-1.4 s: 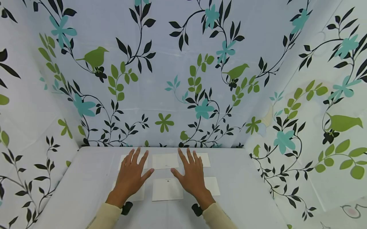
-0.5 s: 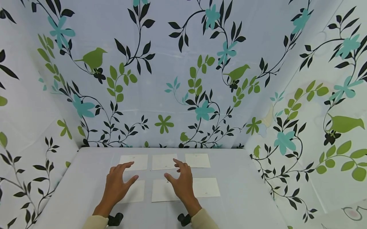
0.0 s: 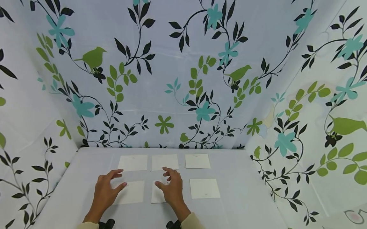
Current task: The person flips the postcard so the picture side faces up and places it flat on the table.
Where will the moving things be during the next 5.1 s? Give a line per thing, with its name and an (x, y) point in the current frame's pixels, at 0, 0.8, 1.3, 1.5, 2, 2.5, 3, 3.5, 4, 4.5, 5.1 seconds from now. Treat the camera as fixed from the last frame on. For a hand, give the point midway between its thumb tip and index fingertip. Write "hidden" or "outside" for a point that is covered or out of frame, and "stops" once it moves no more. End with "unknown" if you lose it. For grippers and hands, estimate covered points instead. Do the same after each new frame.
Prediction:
pale pink postcard with red writing: (128, 193) (128, 193) (127, 193) (127, 193) (127, 192) (127, 192) (127, 192) (127, 191) (127, 190) (127, 188) (127, 185)
left hand: (122, 177) (112, 186) (111, 187) (111, 187) (112, 187) (112, 188) (112, 188) (109, 187) (109, 185) (109, 184) (109, 182)
right hand: (156, 175) (142, 189) (140, 191) (140, 190) (140, 189) (140, 187) (140, 188) (141, 186) (142, 185) stops

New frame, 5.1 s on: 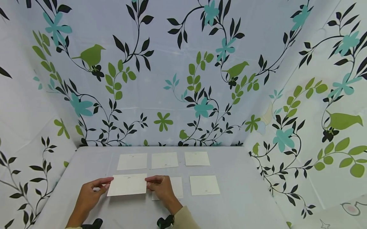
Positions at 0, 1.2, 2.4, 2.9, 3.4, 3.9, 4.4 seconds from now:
left hand: (109, 181) (109, 181) (107, 187) (108, 188) (109, 187) (123, 183) (139, 181)
right hand: (144, 182) (143, 180) (141, 184) (142, 186) (144, 184) (157, 179) (172, 179)

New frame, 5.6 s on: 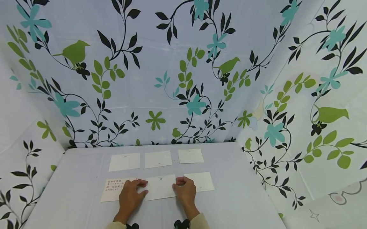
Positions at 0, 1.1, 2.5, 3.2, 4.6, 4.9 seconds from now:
cream postcard with columns of red characters: (161, 187) (162, 184) (160, 177) (160, 182) stops
left hand: (144, 187) (143, 183) (141, 176) (141, 182) (150, 180) (160, 180)
right hand: (172, 182) (173, 180) (173, 175) (172, 180) (179, 178) (185, 177)

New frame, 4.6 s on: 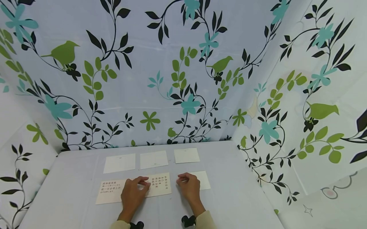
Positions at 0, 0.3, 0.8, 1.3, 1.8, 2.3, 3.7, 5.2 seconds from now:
left hand: (145, 181) (156, 180) (165, 182) (175, 182) (179, 184) (180, 184) (175, 177) (176, 180)
right hand: (175, 178) (181, 177) (189, 177) (201, 176) stops

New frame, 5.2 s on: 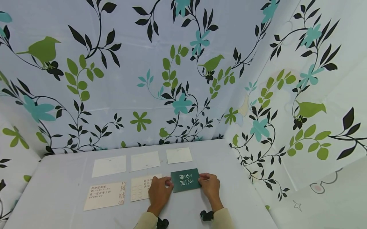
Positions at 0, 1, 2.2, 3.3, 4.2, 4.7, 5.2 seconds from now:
left hand: (168, 181) (167, 169) (167, 156) (166, 157) (165, 154) stops
right hand: (196, 177) (194, 166) (186, 155) (189, 153) stops

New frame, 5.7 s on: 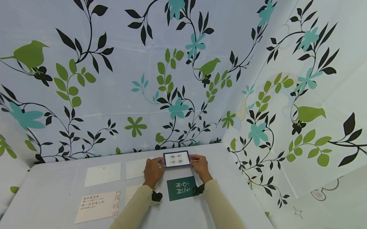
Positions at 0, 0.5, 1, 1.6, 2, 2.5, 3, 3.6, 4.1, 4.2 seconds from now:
left hand: (161, 162) (162, 164) (154, 163) (138, 164) (128, 167) (125, 170) (125, 171) (124, 169) (121, 168) (120, 167)
right hand: (188, 159) (187, 160) (181, 159) (165, 162) (158, 163) (151, 165) stops

